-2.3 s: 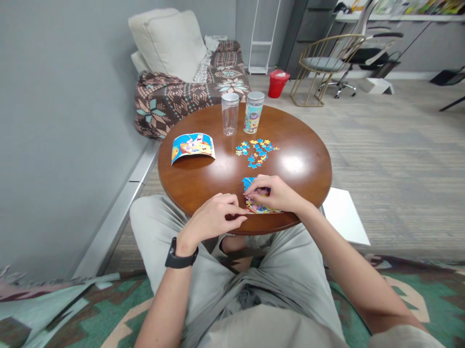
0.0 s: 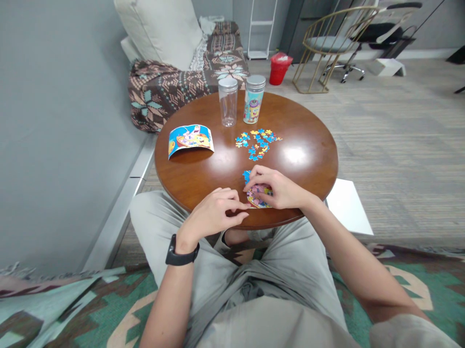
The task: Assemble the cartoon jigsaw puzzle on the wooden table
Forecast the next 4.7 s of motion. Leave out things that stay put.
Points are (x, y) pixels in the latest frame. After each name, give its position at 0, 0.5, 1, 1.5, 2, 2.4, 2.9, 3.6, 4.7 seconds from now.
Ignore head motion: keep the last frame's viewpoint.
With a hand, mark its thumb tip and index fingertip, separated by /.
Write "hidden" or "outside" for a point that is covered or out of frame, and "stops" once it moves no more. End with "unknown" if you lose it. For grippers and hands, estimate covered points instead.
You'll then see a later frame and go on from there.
left hand: (246, 213)/(250, 210) (246, 215)/(249, 211) (246, 215)/(250, 211) (245, 214)/(249, 211) (245, 214)/(249, 211) (246, 214)/(250, 211) (246, 215)/(251, 211) (246, 214)/(251, 211) (252, 204)/(254, 207)
right hand: (256, 194)/(246, 194) (256, 194)/(249, 196) (252, 198)/(247, 200) (247, 196)/(245, 198) (249, 187)/(248, 188) (250, 188)/(250, 190) (250, 191)/(249, 194) (250, 193)/(249, 196) (288, 171)/(279, 168)

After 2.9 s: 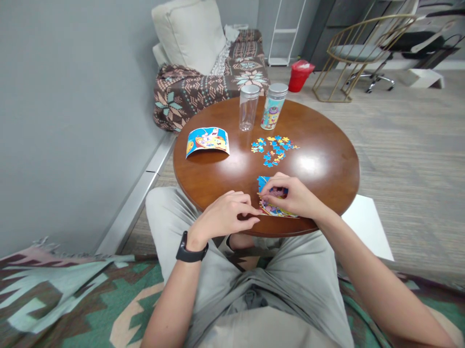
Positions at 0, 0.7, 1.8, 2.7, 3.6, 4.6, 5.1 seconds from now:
blue and red puzzle piece: hidden hidden hidden (267, 152) (260, 200) (254, 199) (253, 194)
left hand: (257, 220)/(262, 217) (257, 220)/(262, 217) (264, 210)/(266, 213) (257, 206)/(254, 206) (260, 198)/(261, 202) (264, 201)/(267, 197) (275, 137)/(273, 139)
right hand: (263, 197)/(261, 200) (262, 198)/(262, 201) (304, 180)/(295, 177) (271, 154)/(267, 153) (285, 181)/(281, 182) (286, 182)/(281, 182) (298, 186)/(284, 186)

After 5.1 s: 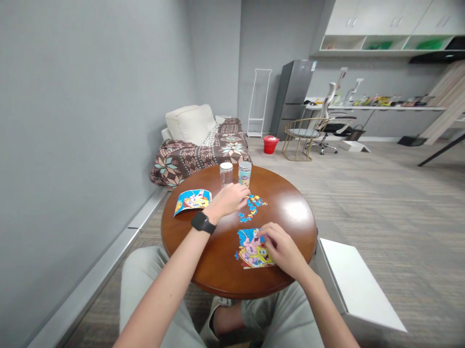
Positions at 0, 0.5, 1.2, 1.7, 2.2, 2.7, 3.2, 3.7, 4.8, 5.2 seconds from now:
left hand: (245, 200)/(245, 201) (247, 216)/(249, 205) (242, 217)/(242, 204) (242, 208)/(244, 204) (240, 208)/(244, 207) (239, 208)/(244, 208) (246, 206)/(249, 208) (246, 207)/(247, 208) (239, 203)/(244, 203) (235, 204)/(241, 200)
right hand: (267, 240)/(256, 241) (258, 265)/(243, 248) (251, 191)/(249, 193) (249, 206)/(246, 198) (253, 213)/(246, 201) (252, 205)/(248, 200) (253, 203)/(249, 200) (249, 210)/(243, 201) (256, 208)/(250, 198) (250, 205)/(246, 200)

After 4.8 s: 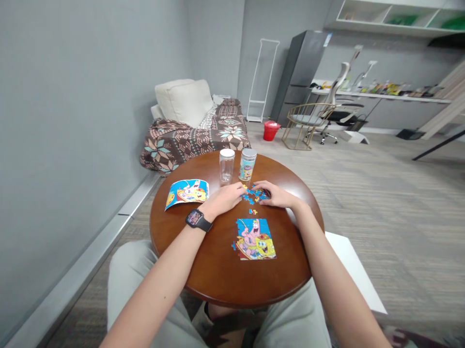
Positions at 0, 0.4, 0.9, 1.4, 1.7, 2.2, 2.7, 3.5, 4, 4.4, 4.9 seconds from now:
left hand: (240, 197)/(246, 197) (236, 198)/(243, 194) (240, 201)/(239, 189) (242, 198)/(238, 188) (241, 201)/(239, 191) (238, 203)/(242, 191) (244, 203)/(242, 191) (242, 200)/(242, 191) (241, 202)/(247, 197) stops
right hand: (259, 202)/(252, 191) (252, 198)/(247, 193) (251, 199)/(247, 192) (255, 199)/(249, 193) (256, 199)/(249, 192) (262, 198)/(250, 193) (261, 198)/(248, 194) (257, 198)/(249, 194) (256, 199)/(249, 197) (255, 199)/(249, 196) (251, 197)/(251, 195)

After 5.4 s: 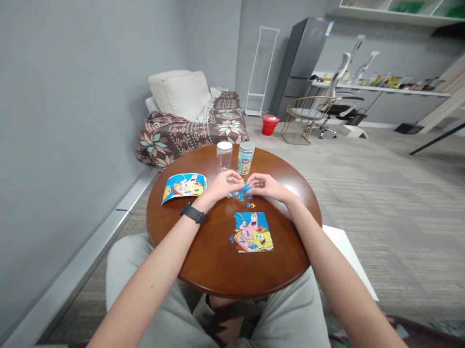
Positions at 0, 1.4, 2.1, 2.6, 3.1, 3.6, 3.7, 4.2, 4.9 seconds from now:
right hand: (247, 194)/(247, 186) (248, 190)/(252, 185) (260, 183)/(255, 178) (267, 176)/(264, 176) (261, 174)/(261, 177) (262, 172)/(262, 178) (261, 173)/(261, 178) (267, 170)/(264, 176) (264, 173)/(261, 178)

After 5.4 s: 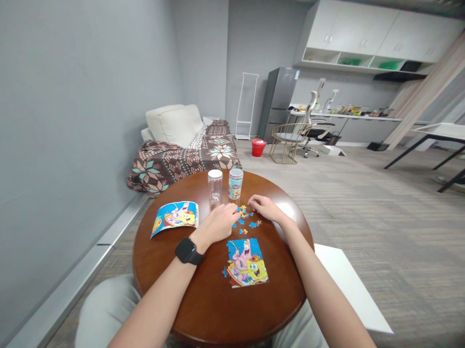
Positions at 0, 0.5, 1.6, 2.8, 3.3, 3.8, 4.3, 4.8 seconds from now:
left hand: (229, 218)/(234, 224) (225, 222)/(233, 222) (232, 223)/(231, 215) (227, 223)/(228, 214) (225, 219)/(229, 212) (226, 222)/(231, 213) (225, 221)/(230, 212) (223, 219)/(227, 212)
right hand: (251, 202)/(249, 206) (252, 224)/(255, 220) (254, 217)/(250, 214) (252, 221)/(248, 214) (253, 213)/(249, 214) (253, 214)/(249, 213) (250, 212)/(248, 213) (247, 210)/(243, 209)

